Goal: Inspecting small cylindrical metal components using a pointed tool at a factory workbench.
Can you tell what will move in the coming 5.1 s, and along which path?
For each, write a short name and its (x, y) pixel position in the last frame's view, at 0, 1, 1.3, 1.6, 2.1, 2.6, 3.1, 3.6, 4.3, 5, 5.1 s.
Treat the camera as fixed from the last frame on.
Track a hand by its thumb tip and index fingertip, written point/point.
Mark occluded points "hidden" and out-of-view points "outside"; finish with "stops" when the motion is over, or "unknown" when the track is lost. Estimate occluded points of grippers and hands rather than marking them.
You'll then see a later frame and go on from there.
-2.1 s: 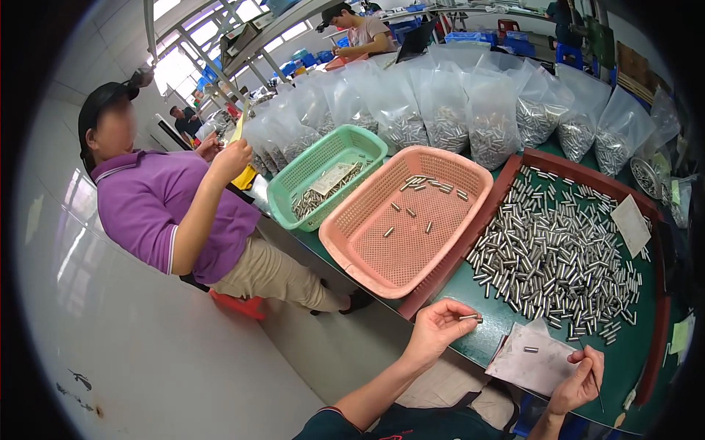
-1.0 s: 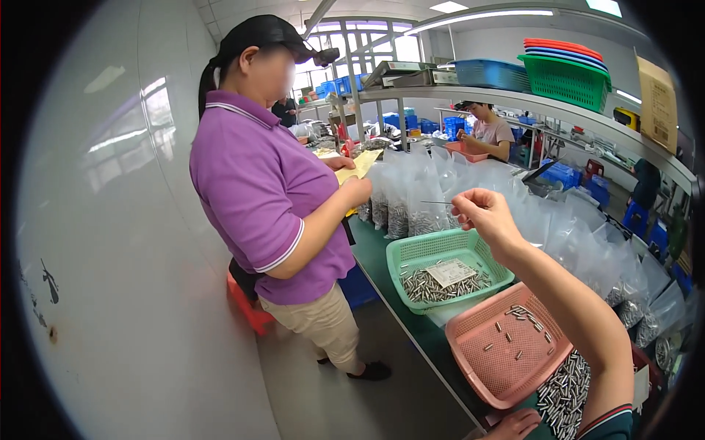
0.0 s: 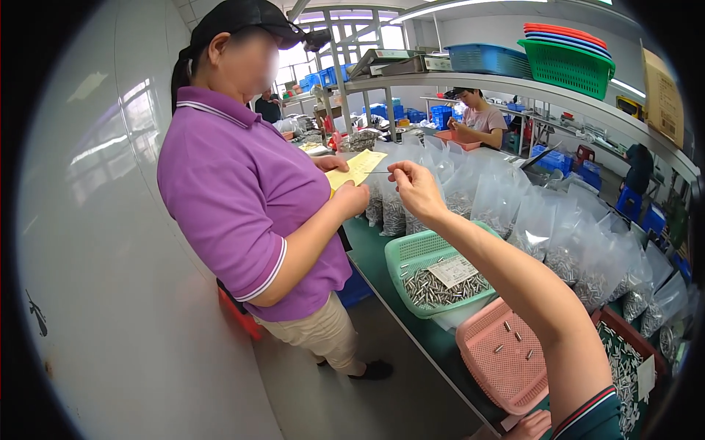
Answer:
thin dark pointed metal tool: (382, 173) (368, 173) (375, 173) (424, 202) (556, 366) outside outside stops
small silver metal cylinder: hidden hidden hidden hidden hidden outside (485, 435) (492, 431) (495, 425) (497, 419) (497, 419)
left hand: (489, 359)/(493, 353) (370, 228)/(376, 223) (436, 306)/(442, 299) (517, 403)/(523, 394) (540, 435)/(544, 429) outside (522, 437)/(521, 430) (528, 432)/(528, 425) (534, 423)/(534, 418) (535, 414)/(540, 417) (534, 414)/(540, 417)
right hand: (393, 171)/(386, 171) (374, 176)/(371, 173) (380, 177)/(377, 172) (437, 201)/(425, 203) unknown

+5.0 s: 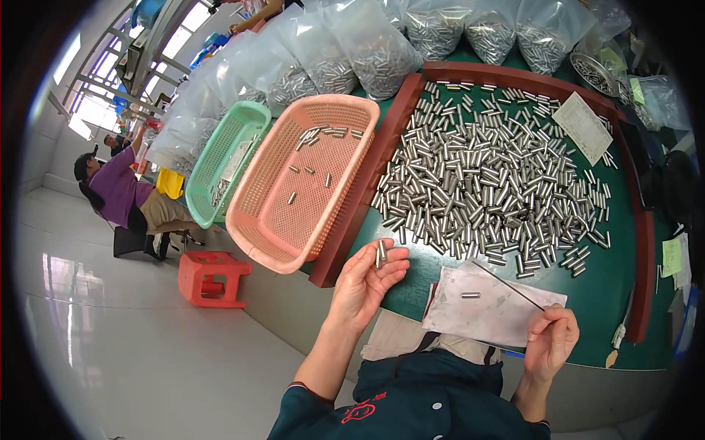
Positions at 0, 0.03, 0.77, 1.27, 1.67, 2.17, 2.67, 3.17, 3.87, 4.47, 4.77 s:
thin dark pointed metal tool: (514, 289) (514, 290) (513, 288) (514, 289) (513, 289) (513, 289) (512, 287) (510, 291) (352, 336) (347, 336) (346, 334)
small silver metal cylinder: (380, 254) (380, 255) (386, 249) (391, 251) (389, 252) (309, 257) (290, 179) stops
small silver metal cylinder: (470, 295) (470, 295) (470, 295) (470, 295) (470, 295) (470, 295) (470, 295) (458, 289) (333, 317) (332, 317) (338, 321)
left hand: (364, 247)/(386, 244) (364, 247)/(386, 244) (380, 252)/(387, 239) (390, 259)/(388, 240) (383, 258)/(390, 240) (317, 255)/(317, 240) (393, 277)/(394, 269) (445, 295)/(447, 287) (326, 317)/(334, 316) (327, 318)/(334, 316) (330, 323)/(336, 320)

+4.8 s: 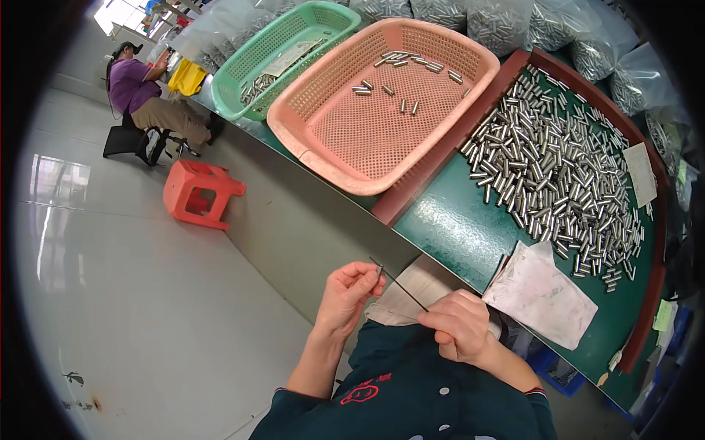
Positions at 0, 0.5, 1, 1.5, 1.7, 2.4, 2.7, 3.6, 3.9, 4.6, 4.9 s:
thin dark pointed metal tool: (405, 291) (399, 303) (389, 298) (391, 298) (387, 291) (409, 291) (411, 289) (380, 294) (379, 297) (399, 291) (399, 293)
small silver metal cylinder: (379, 272) (349, 251) (359, 258) (362, 260) (370, 262) (364, 257) (367, 259) (347, 270) (340, 267) (354, 264) (356, 266)
left hand: (367, 271)/(373, 270) (343, 255)/(347, 246) (356, 263)/(354, 256) (360, 266)/(355, 260) (370, 271)/(362, 265) (362, 264)/(357, 255) (364, 266)/(359, 257) (346, 279)/(339, 272) (336, 271)/(331, 266) (350, 271)/(348, 263) (353, 273)/(349, 265)
right hand: (424, 341)/(420, 319) (422, 370)/(416, 340) (406, 353)/(405, 329) (400, 346)/(401, 325) (394, 345)/(396, 322) (432, 335)/(424, 307) (434, 329)/(427, 306) (384, 323)/(389, 305) (381, 325)/(381, 303) (400, 303)/(401, 292) (398, 305)/(401, 295)

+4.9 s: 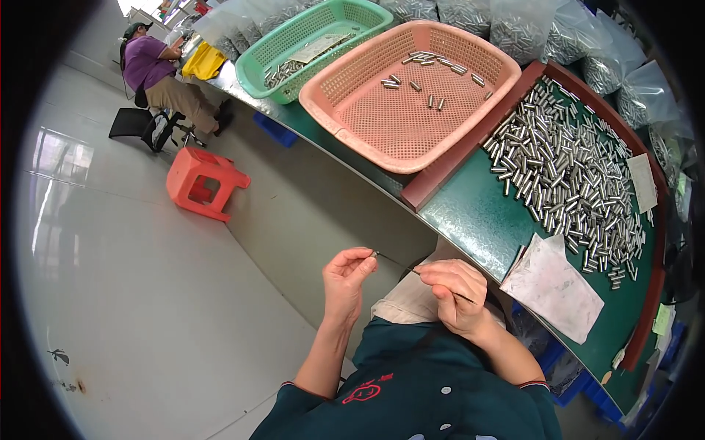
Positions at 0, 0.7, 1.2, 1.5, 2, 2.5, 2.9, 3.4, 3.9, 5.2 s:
thin dark pointed metal tool: (423, 277) (423, 279) (429, 271) (426, 272) (420, 271) (418, 278) (407, 286) (427, 284) (489, 281) (461, 277)
small silver metal cylinder: (373, 254) (371, 254) (370, 251) (372, 251) (366, 253) (368, 255) (366, 255) (366, 239) (422, 242) (406, 246)
left hand: (369, 261)/(366, 253) (368, 261)/(364, 255) (364, 258)/(360, 251) (366, 258)/(362, 251) (360, 259)/(358, 253) (361, 262)/(359, 254) (360, 263)/(355, 256) (365, 247)/(360, 240) (414, 244)/(413, 236) (394, 245)/(400, 243)
right hand: (421, 289)/(424, 279) (418, 296)/(418, 284) (433, 285)/(432, 274) (431, 284)/(428, 274) (423, 288)/(423, 276) (418, 288)/(418, 280) (401, 303)/(406, 289) (432, 322)/(435, 295) (492, 293)/(488, 283) (456, 286)/(459, 278)

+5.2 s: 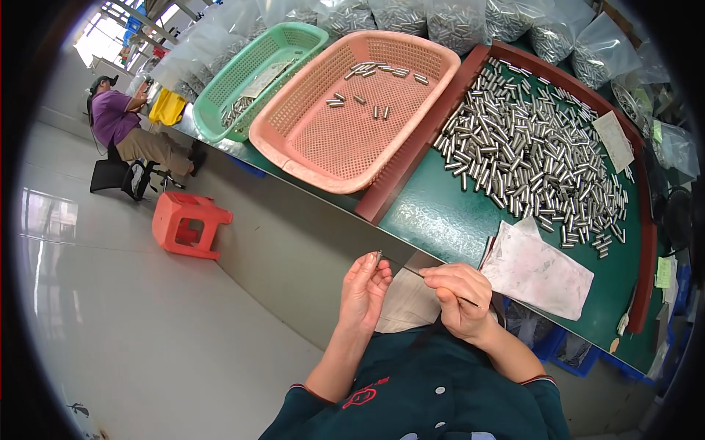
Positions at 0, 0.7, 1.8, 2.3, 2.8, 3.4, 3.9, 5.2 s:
thin dark pointed metal tool: (430, 279) (419, 285) (409, 285) (400, 304) (394, 293) (390, 297) (385, 290) (570, 275)
small silver metal cylinder: (378, 257) (376, 257) (363, 266) (359, 266) (350, 267) (353, 270) (340, 270) hidden
left hand: (366, 258)/(371, 255) (365, 259)/(371, 257) (349, 265)/(355, 263) (347, 267)/(354, 265) (337, 269)/(343, 266) (340, 271)/(347, 268) (328, 273)/(333, 269) (503, 253)/(506, 244)
right hand: (426, 289)/(428, 281) (409, 298)/(414, 286) (404, 294)/(408, 287) (398, 337)/(402, 311) (389, 313)/(394, 297) (383, 315)/(386, 299) (390, 309)/(387, 295) (593, 298)/(580, 283)

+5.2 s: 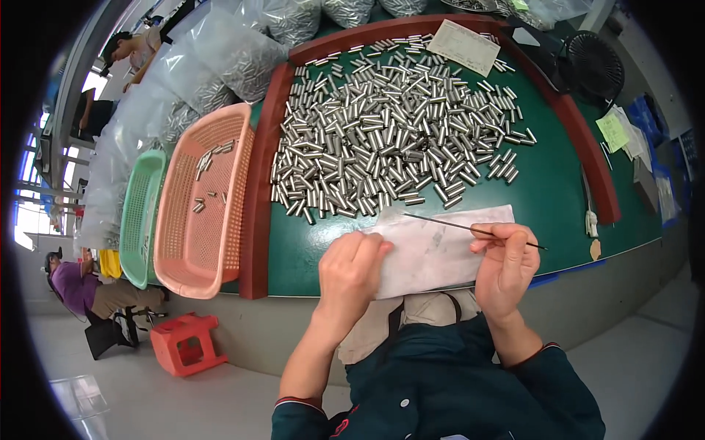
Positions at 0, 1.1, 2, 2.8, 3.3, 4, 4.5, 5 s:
thin dark pointed metal tool: (474, 230) (483, 224) (482, 221) (484, 222) (484, 222) (484, 221) (477, 237) (479, 249)
small silver metal cylinder: hidden (282, 302) (294, 298) (291, 316) (299, 314) (302, 311) (281, 324) (181, 221)
left hand: (385, 253)/(377, 246) (279, 311)/(277, 300) (288, 306)/(288, 301) (280, 316)/(289, 313) (289, 313)/(295, 310) (290, 312)/(298, 307) (272, 327)/(266, 323) (283, 240)/(275, 236)
right hand: (520, 237)/(493, 230) (526, 226)/(501, 226) stops

